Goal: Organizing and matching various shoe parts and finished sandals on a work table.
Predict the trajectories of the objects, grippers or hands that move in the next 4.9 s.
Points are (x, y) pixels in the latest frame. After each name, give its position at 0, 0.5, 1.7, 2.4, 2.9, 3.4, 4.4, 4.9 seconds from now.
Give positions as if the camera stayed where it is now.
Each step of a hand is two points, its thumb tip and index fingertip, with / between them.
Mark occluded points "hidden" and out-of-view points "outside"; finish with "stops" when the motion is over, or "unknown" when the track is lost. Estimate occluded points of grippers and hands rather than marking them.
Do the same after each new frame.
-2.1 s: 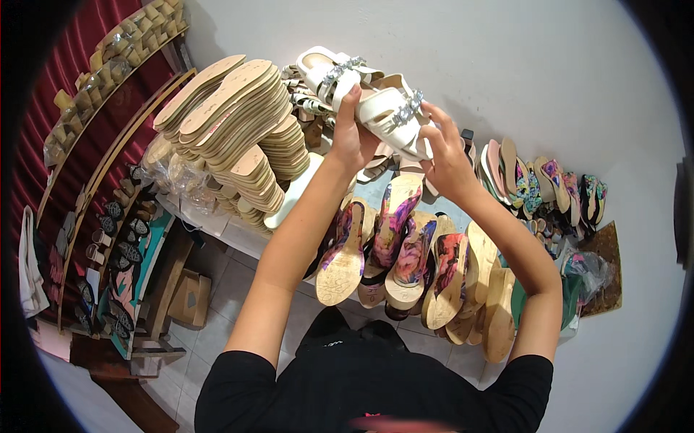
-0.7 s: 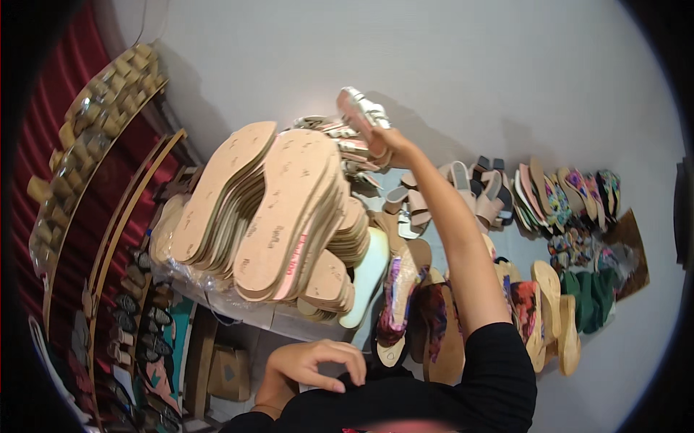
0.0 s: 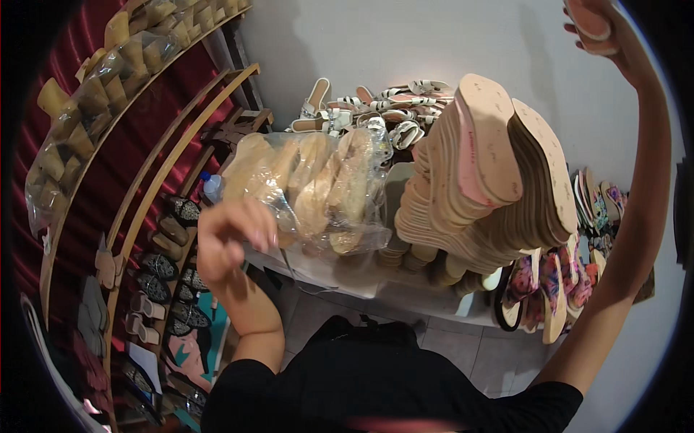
pair of white sandals with jeweled straps: (591, 24) (327, 80) (436, 89) (424, 81) stops
beige block-heel slide sandal: hidden hidden hidden hidden (599, 235) (599, 235) (552, 192) (536, 186)
beige block-heel slide sandal: (608, 194) (608, 194) (608, 194) (608, 194) (608, 194) (608, 194) (565, 198) (562, 196)
left hand: (240, 256)/(261, 233) (316, 106)/(298, 66) (422, 96)/(421, 78) (403, 48)/(396, 54) (480, 429)/(492, 419) (566, 314)/(573, 323) (548, 202)/(542, 190) (525, 180)/(525, 174)
right hand: (585, 7)/(578, 3) (393, 101)/(361, 26) (349, 168)/(366, 147) (345, 265)/(342, 241) (547, 351)/(550, 326) (606, 228)/(602, 221) (565, 203)/(568, 196) (552, 201)/(553, 191)

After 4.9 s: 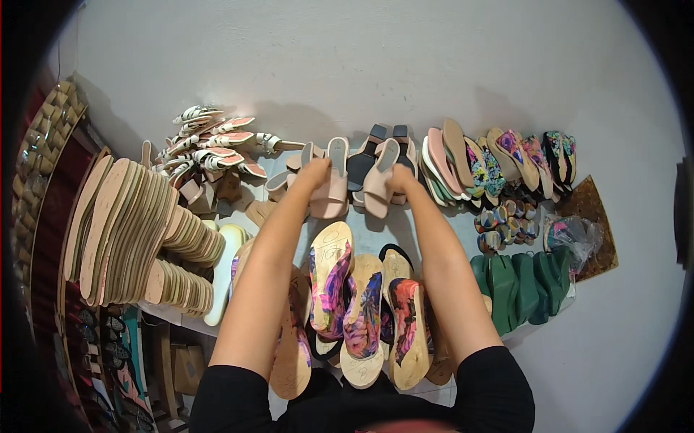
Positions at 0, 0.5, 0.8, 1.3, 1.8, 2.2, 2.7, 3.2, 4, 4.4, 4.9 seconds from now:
beige block-heel slide sandal: (332, 180) (299, 179) (289, 183) (303, 182) (285, 169) stops
beige block-heel slide sandal: (380, 179) (396, 173) (343, 165) (278, 174) (267, 183) stops
nested pair of beige sandals with black soles: (363, 159) (363, 159) (363, 159) (363, 159) (363, 159) (365, 162) (357, 164) (353, 163) (348, 164) (348, 166) (329, 170)
nested pair of beige sandals with black soles: (403, 152) (403, 152) (403, 152) (403, 152) (403, 152) (405, 164) (408, 164) (405, 166) (397, 165) (402, 168) (395, 170)
left hand: (326, 174)/(328, 166) (288, 190)/(285, 170) (304, 167)/(291, 164) (254, 164)/(252, 165) (326, 162)/(324, 156) (353, 187)/(349, 181) (344, 188)/(339, 186) (339, 191)/(333, 183) (341, 193)/(337, 191) (348, 192)/(343, 189) (338, 198)/(332, 195)
right hand: (387, 184)/(393, 170) (395, 166)/(395, 149) (349, 163)/(348, 146) (308, 171)/(303, 150) (407, 178)/(411, 189) (412, 176)/(399, 186) (423, 184)/(419, 188) (360, 182)/(361, 190) (399, 168)/(417, 167) (410, 182)/(418, 184) (406, 182)/(418, 186)

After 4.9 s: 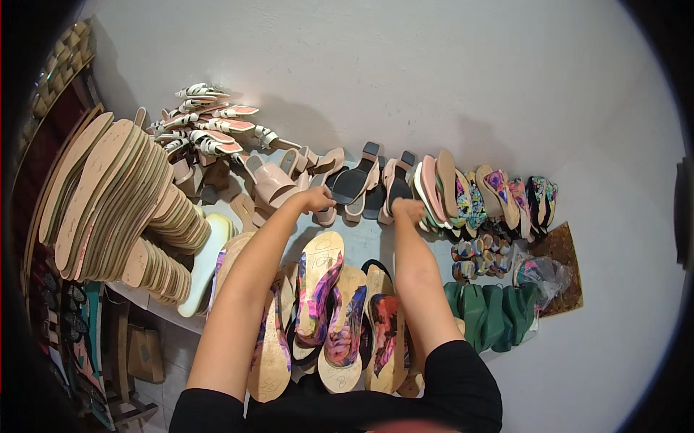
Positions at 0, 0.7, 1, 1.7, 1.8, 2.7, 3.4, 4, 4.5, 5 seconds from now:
nested pair of beige sandals with black soles: (355, 179) (375, 173) (374, 179) (390, 175) stops
nested pair of beige sandals with black soles: (398, 188) (412, 191) stops
nested pair of beige sandals with black soles: (325, 212) (325, 212) (325, 212) (325, 212) (325, 212) (325, 212) (325, 212) (325, 212) (364, 178) (364, 178)
beige block-heel slide sandal: (327, 162) (327, 162) (327, 162) (327, 162) (338, 160) (354, 172) (330, 165) (316, 145) (322, 158) (326, 155)
beige sandal with black sole: hidden (322, 168) (322, 168) (322, 168) (315, 178) (345, 188) (328, 205) (303, 210) stops
left hand: (341, 205)/(334, 199) (335, 192)/(333, 187) (315, 187)/(317, 176) (302, 208)/(305, 194) (301, 208)/(304, 196) (314, 200)/(311, 189) (338, 170)/(334, 179) (317, 158)/(313, 164) (317, 176)/(310, 174) (322, 174)/(315, 174)
right hand: (406, 202)/(416, 208) (372, 190)/(375, 198) (377, 196)/(382, 200) (326, 202)/(330, 177) (324, 207)/(331, 177) (351, 178)/(368, 167) (321, 212)/(330, 176) (316, 195)/(330, 172) (345, 187)/(377, 188) (359, 190)/(364, 195)

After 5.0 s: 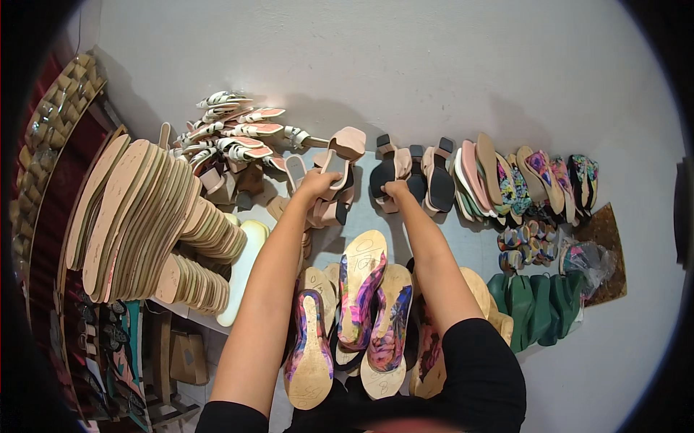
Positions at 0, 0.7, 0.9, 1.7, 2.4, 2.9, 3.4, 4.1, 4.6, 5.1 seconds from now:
beige block-heel slide sandal: (340, 156) (346, 155) (330, 164) (337, 161) (341, 159) (335, 162) (357, 161) (346, 141) (337, 188) (412, 199)
beige sandal with black sole: (330, 211) (330, 211) (330, 211) (330, 211) (330, 211) (330, 211) (351, 223) (450, 131) (437, 186) (398, 227)
left hand: (341, 174)/(334, 175) (341, 177)/(338, 177) (334, 183)/(330, 182) (337, 181)/(333, 181) (338, 181)/(334, 180) (332, 182)/(328, 182) (351, 169)/(348, 172) (322, 146)/(327, 151) (333, 158)/(343, 162) (312, 135)/(348, 153)
right hand: (383, 186)/(388, 190) (398, 190)/(403, 195) (380, 187)/(404, 173) (380, 191)/(396, 166) (378, 194)/(378, 187) (378, 201)/(380, 177) (337, 210)/(339, 205) (475, 182)/(466, 147) (508, 160)/(479, 129) (486, 182)/(460, 142)

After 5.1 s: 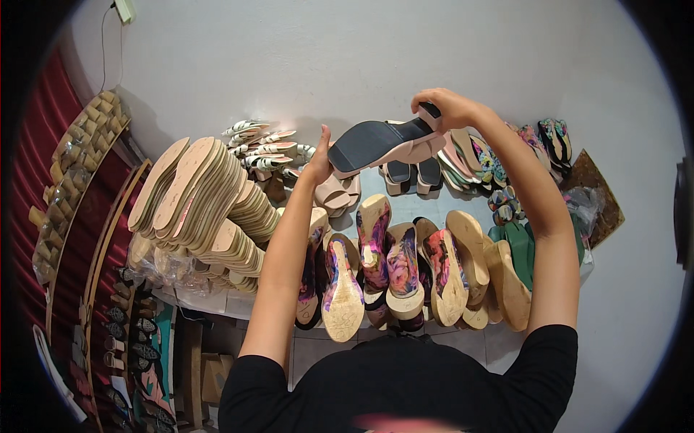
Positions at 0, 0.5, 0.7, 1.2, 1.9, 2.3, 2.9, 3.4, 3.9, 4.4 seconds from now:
beige block-heel slide sandal: (399, 154) (403, 144) (398, 153) (384, 147) (369, 165) (379, 170) (368, 178) (369, 179) (372, 184) (374, 183)
beige sandal with black sole: (382, 140) (387, 126) (383, 138) (375, 128) (370, 144) (379, 153) (369, 159) (369, 160) (372, 166) (372, 166)
beige block-heel slide sandal: (354, 187) (354, 187) (354, 187) (354, 187) (354, 187) (354, 187) (354, 187) (354, 187) (354, 187) (362, 146)
left hand: (329, 126)/(353, 140) (321, 122)/(348, 133) (324, 125)/(355, 138) (332, 133)/(351, 137) (366, 158)/(367, 167) (373, 166)/(372, 174) (364, 174)/(363, 182) (366, 173)/(365, 180) (368, 181)/(366, 189) (365, 177)/(352, 177)
right hand: (444, 132)/(419, 111) (451, 124)/(429, 100) (448, 132)/(420, 109) (434, 126)/(406, 95) (438, 142)/(442, 118) (435, 152)/(437, 133) (433, 157)/(436, 139) (437, 160)/(439, 146) (447, 167)/(449, 155) (439, 169)/(439, 158)

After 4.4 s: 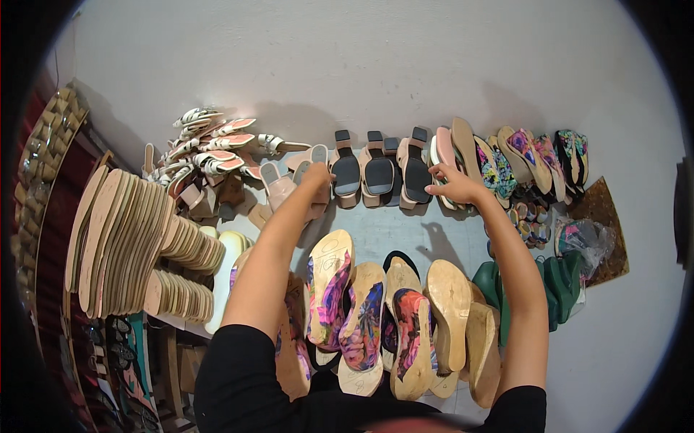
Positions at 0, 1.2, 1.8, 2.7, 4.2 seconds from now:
beige block-heel slide sandal: (303, 173) (294, 173) (251, 179) (270, 186) (256, 87)
beige block-heel slide sandal: (276, 185) (276, 185) (235, 197) (251, 198) (189, 276)
beige block-heel slide sandal: (319, 168) (316, 181) (316, 181) (316, 181) (303, 166)
left hand: (337, 179)/(322, 178) (299, 186)/(293, 180) (257, 179)/(255, 177) (301, 181)/(305, 173) (223, 70)/(217, 73)
right hand: (429, 190)/(432, 172) (398, 195)/(403, 176) (368, 194)/(374, 172) (389, 198)/(393, 182) (303, 185)/(311, 171)

